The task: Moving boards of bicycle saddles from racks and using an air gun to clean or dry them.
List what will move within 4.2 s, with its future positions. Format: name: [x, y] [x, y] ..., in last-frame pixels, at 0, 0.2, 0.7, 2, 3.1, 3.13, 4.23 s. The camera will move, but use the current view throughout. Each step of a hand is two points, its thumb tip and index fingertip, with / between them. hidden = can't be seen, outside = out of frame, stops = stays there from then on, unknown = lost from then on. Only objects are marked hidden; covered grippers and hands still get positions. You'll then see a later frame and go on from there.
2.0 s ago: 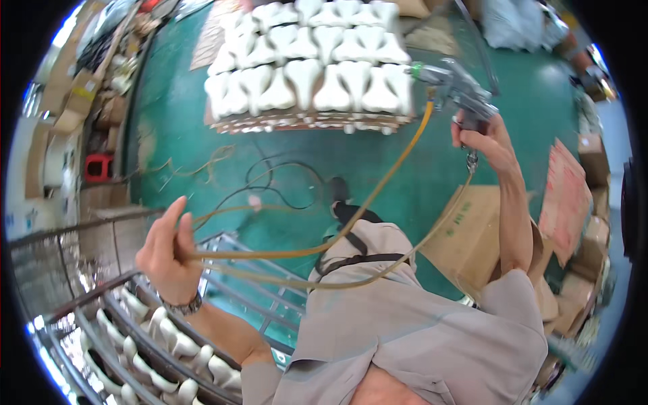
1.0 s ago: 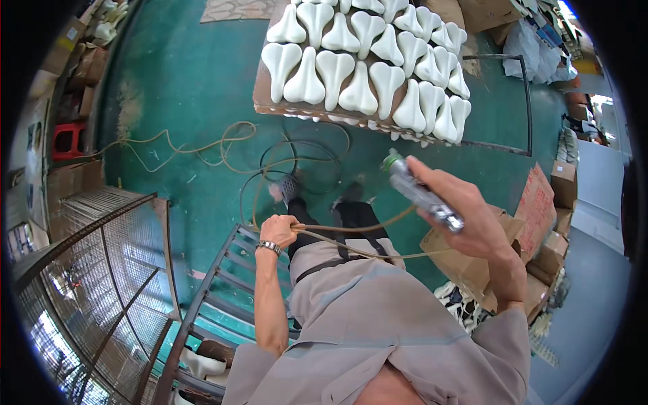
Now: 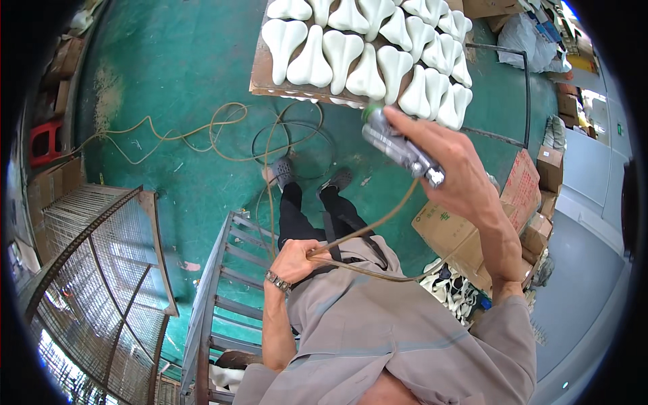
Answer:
metal spray gun with green nozzle: [401, 147] [409, 136] [439, 161] [503, 146] [515, 179] [515, 178] [528, 182]
pair of yellowish hoses: [339, 253] [340, 250] [355, 253] [469, 222] [463, 257] [464, 255] [501, 225]
left hand: [329, 256]/[323, 253] [328, 253]/[320, 252] [336, 255]/[331, 252] [442, 232]/[430, 233] [438, 259]/[429, 260] [439, 258]/[430, 259] [479, 231]/[470, 233]
right hand: [420, 164]/[391, 109] [423, 165]/[394, 113] [451, 175]/[436, 128] [505, 157]/[503, 131] [511, 188]/[516, 167] [512, 187]/[518, 166] [530, 183]/[532, 166]

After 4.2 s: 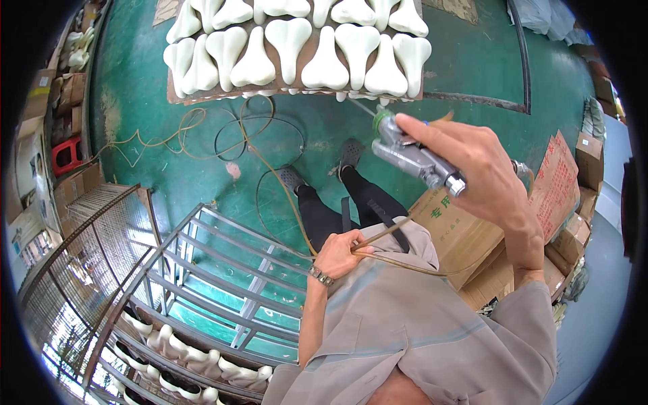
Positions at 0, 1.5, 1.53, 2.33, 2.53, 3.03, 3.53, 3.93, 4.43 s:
metal spray gun with green nozzle: [415, 155] [495, 217] [498, 214] [522, 173] [533, 191] [545, 179] [543, 209] [551, 201] [559, 194]
pair of yellowish hoses: [379, 247] [421, 287] [424, 287] [491, 249] [499, 248] [507, 244] [507, 245] [511, 241] [520, 236]
left hand: [374, 249]/[360, 248] [403, 272]/[393, 269] [403, 273]/[394, 270] [458, 249]/[448, 246] [461, 248]/[451, 246] [467, 247]/[458, 243] [467, 248]/[458, 245] [469, 246]/[461, 243] [479, 240]/[471, 237]
right hand: [444, 158]/[406, 110] [501, 229]/[492, 196] [505, 225]/[500, 190] [530, 180]/[527, 151] [538, 195]/[538, 166] [546, 190]/[547, 164] [543, 213]/[547, 188] [553, 206]/[556, 181] [559, 201]/[562, 176]

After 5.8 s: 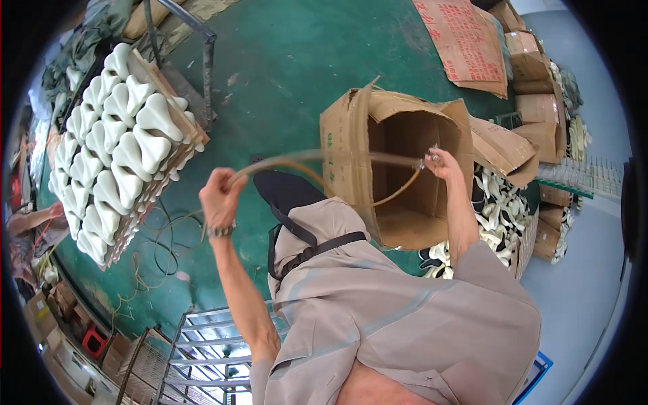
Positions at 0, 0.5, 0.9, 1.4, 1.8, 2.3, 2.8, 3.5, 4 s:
pair of yellowish hoses: [294, 160] [304, 127] [280, 152] stops
wooden board of white bicycle saddles: [111, 152] [111, 152] [111, 152] [115, 147] [100, 208] [144, 323] [207, 343] [224, 348] [244, 372]
left hand: [243, 177]/[233, 177] [226, 130]/[220, 125] [194, 163]/[212, 146] [213, 115]/[212, 122] [225, 166]/[226, 175] [309, 302]/[304, 303] [379, 286]/[375, 285] [374, 279]/[374, 283] [332, 344]/[329, 338]
right hand: [430, 148]/[431, 152] [431, 149]/[430, 149] [238, 112]/[248, 115] [150, 66]/[151, 71] [140, 75]/[144, 84] [124, 141]/[123, 155] [189, 181]/[181, 184] [211, 250]/[210, 251] [209, 326]/[213, 326]

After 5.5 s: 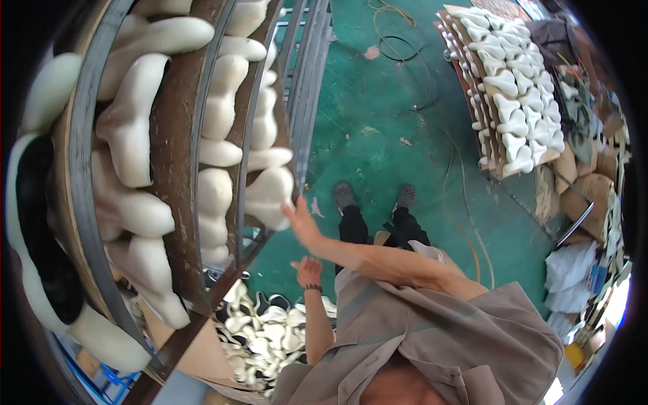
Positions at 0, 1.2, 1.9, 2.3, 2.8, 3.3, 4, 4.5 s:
pair of yellowish hoses: [471, 238] [471, 238] [471, 238] [471, 238] [471, 238] [471, 238] [472, 322] [443, 354]
left hand: [290, 262]/[306, 255] [316, 149]/[314, 144] [300, 135]/[292, 138] [306, 134]/[297, 137] [365, 151]/[364, 142] [463, 235]/[468, 229] [472, 317]/[466, 311] [566, 357]/[552, 357]
right hand: [282, 203]/[297, 196] [402, 116]/[387, 115] [243, 27]/[248, 29] [267, 17]/[273, 21] [408, 133]/[405, 136] [437, 285]/[437, 279] [438, 318]/[436, 313] [430, 302]/[425, 300]

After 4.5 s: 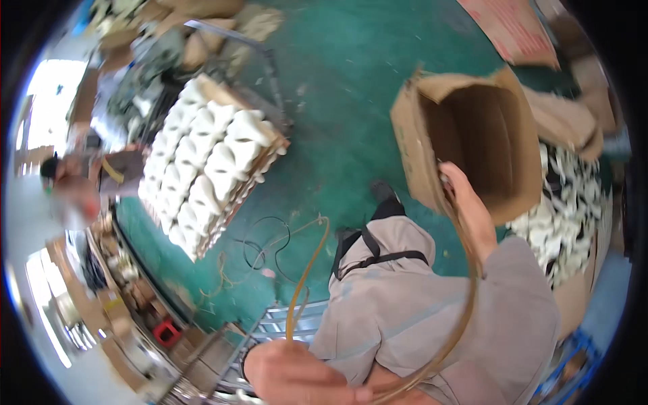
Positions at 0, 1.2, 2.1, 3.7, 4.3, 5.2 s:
metal spray gun with green nozzle: [444, 180] [206, 238] [150, 314] [154, 307] [158, 306] [154, 261]
pair of yellowish hoses: [420, 373] [264, 270] [197, 327] [206, 325] [206, 324] [226, 291]
left hand: outside/[363, 390] [260, 290]/[257, 289] [230, 325]/[229, 320] [227, 327]/[226, 321] [227, 325]/[226, 320] [238, 299]/[236, 291]
right hand: [437, 167]/[438, 172] [220, 237]/[189, 232] [151, 313]/[141, 309] [157, 309]/[147, 303] [159, 305]/[150, 298] [159, 260]/[148, 259]

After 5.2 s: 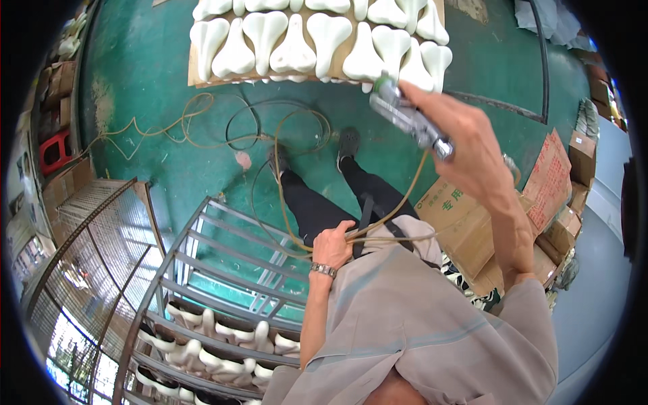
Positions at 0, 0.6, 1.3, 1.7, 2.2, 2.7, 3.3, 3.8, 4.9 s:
metal spray gun with green nozzle: [409, 117] [469, 142] [467, 183] [488, 215] [506, 200] [534, 192] [537, 200] [553, 190] [542, 224]
pair of yellowish hoses: [375, 232] [418, 223] [413, 247] [413, 266] [437, 255] [481, 239] [493, 229] [501, 229] [490, 248]
left hand: [348, 238]/[350, 224] [380, 233]/[382, 221] [374, 245]/[376, 233] [375, 255]/[377, 245] [398, 249]/[400, 239] [438, 237]/[438, 227] [452, 231]/[453, 221] [458, 229]/[458, 221] [449, 247]/[451, 238]
right hand: [437, 144]/[401, 91] [481, 153]/[471, 108] [480, 196]/[473, 158] [493, 229]/[499, 194] [513, 211]/[515, 183] [536, 203]/[540, 178] [540, 205]/[544, 182] [552, 201]/[558, 178] [545, 227]/[550, 209]

